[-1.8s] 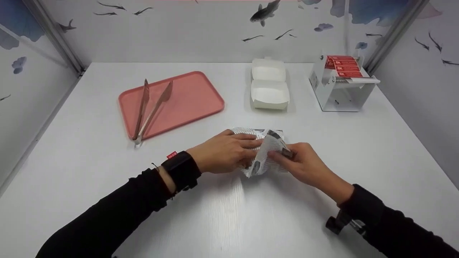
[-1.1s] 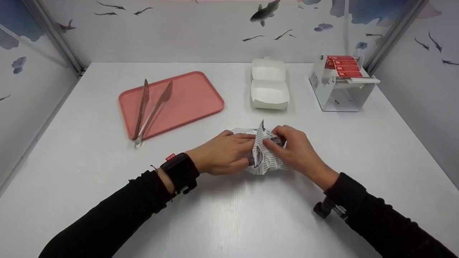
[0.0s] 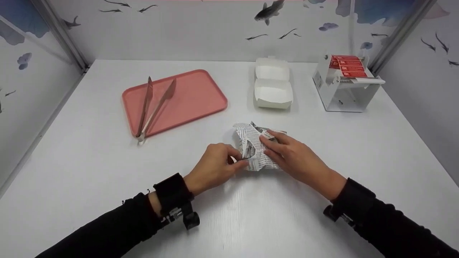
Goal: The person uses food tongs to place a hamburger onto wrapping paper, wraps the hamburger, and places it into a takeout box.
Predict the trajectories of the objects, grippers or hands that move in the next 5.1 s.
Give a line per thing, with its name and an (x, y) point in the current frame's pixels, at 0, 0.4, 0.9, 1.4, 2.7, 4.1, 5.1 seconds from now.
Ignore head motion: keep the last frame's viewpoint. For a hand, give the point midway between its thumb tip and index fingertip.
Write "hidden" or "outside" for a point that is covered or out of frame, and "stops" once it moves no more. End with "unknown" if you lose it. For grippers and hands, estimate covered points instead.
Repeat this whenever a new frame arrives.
left hand: (249, 167) (240, 168) (239, 165) (264, 155) (262, 159) (262, 154) (262, 155)
right hand: (266, 146) (267, 148) (266, 149) (269, 149) (284, 170) (292, 133) (366, 88)

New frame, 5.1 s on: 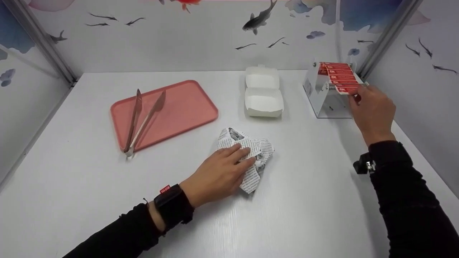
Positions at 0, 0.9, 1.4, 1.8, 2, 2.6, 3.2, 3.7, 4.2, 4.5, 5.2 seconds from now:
red sticker label: (348, 90) (346, 95) (344, 94) (344, 96) (344, 95) (343, 96) (342, 95) (345, 94) (363, 89) (390, 90) (320, 99)
right hand: (354, 95) (341, 99) (337, 97) (340, 99) (339, 99) (338, 99) (338, 98) (343, 96) (368, 92) (401, 96) (330, 101)

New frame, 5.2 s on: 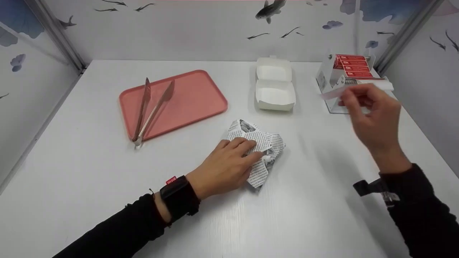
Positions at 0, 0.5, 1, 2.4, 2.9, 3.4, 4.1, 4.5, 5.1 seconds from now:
hamburger wrapped in newsprint-pattern paper: (254, 150) (252, 150) (252, 151) (252, 150) (252, 150) (253, 150) (249, 156) (249, 160) (244, 163)
red sticker label: (337, 92) (267, 147) (261, 154) (263, 159) (263, 157) (262, 155) (257, 163) (256, 167) (251, 170)
left hand: (259, 160) (252, 161) (253, 161) (253, 160) (252, 160) (251, 154) (245, 144) (244, 149) (238, 156)
right hand: (348, 94) (278, 148) (269, 162) (264, 159) (265, 157) (277, 139) (270, 136) (287, 108) (290, 118)

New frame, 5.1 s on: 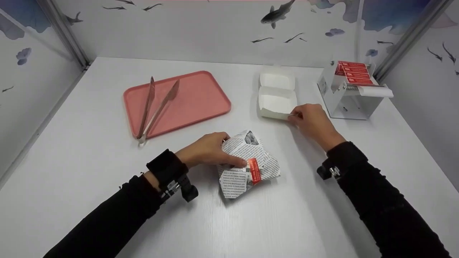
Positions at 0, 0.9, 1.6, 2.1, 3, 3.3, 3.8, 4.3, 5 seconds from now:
hamburger wrapped in newsprint-pattern paper: (247, 163) (232, 172) (230, 174) (254, 151) (278, 142) (277, 145) (278, 152) (277, 154) (276, 156)
white clamshell takeout box: (278, 93) (281, 132) (280, 136) (286, 136) stops
red sticker label: (254, 171) (240, 180) (239, 187) (265, 165) (284, 151) (283, 156) (283, 161) (284, 164) (282, 167)
left hand: (241, 156) (228, 161) (230, 164) (248, 145) (269, 126) (270, 130) (271, 138) (275, 156) (270, 159)
right hand: (293, 121) (300, 169) (295, 165) (278, 152) (296, 147) (296, 147) (299, 154) (296, 153) (293, 162)

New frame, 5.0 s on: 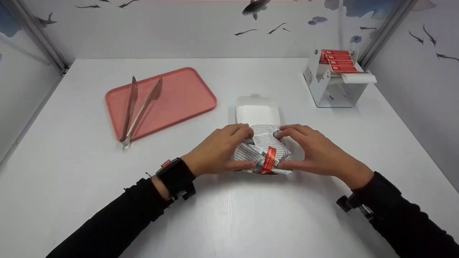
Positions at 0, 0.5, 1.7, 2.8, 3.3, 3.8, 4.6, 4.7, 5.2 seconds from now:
hamburger wrapped in newsprint-pattern paper: (263, 150) (262, 150) (261, 153) (262, 153) (262, 153) (263, 157) (258, 162) stops
white clamshell takeout box: (259, 133) (259, 133) (258, 136) (260, 137) (261, 136) (260, 139) (262, 143) stops
red sticker label: (269, 160) (268, 160) (266, 167) (264, 167) (264, 168) (266, 173) (262, 175) stops
left hand: (257, 153) (242, 169) (247, 174) (251, 173) (250, 173) (251, 169) (248, 144) (248, 146) (246, 150)
right hand: (280, 155) (281, 157) (279, 160) (288, 177) (284, 174) (287, 170) (278, 146) (278, 147) (279, 155)

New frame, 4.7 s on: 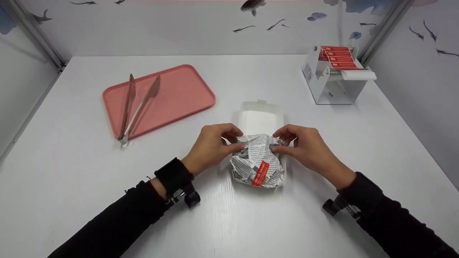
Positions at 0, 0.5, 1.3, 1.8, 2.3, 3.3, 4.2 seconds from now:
hamburger wrapped in newsprint-pattern paper: (257, 161) (258, 163) (261, 167) stops
red sticker label: (261, 173) (262, 174) (265, 180) stops
left hand: (247, 143) (245, 148) (250, 160) (245, 167) (244, 168) (246, 166) (257, 167)
right hand: (277, 145) (278, 152) (273, 164) (274, 164) (276, 165) (271, 167) (278, 169)

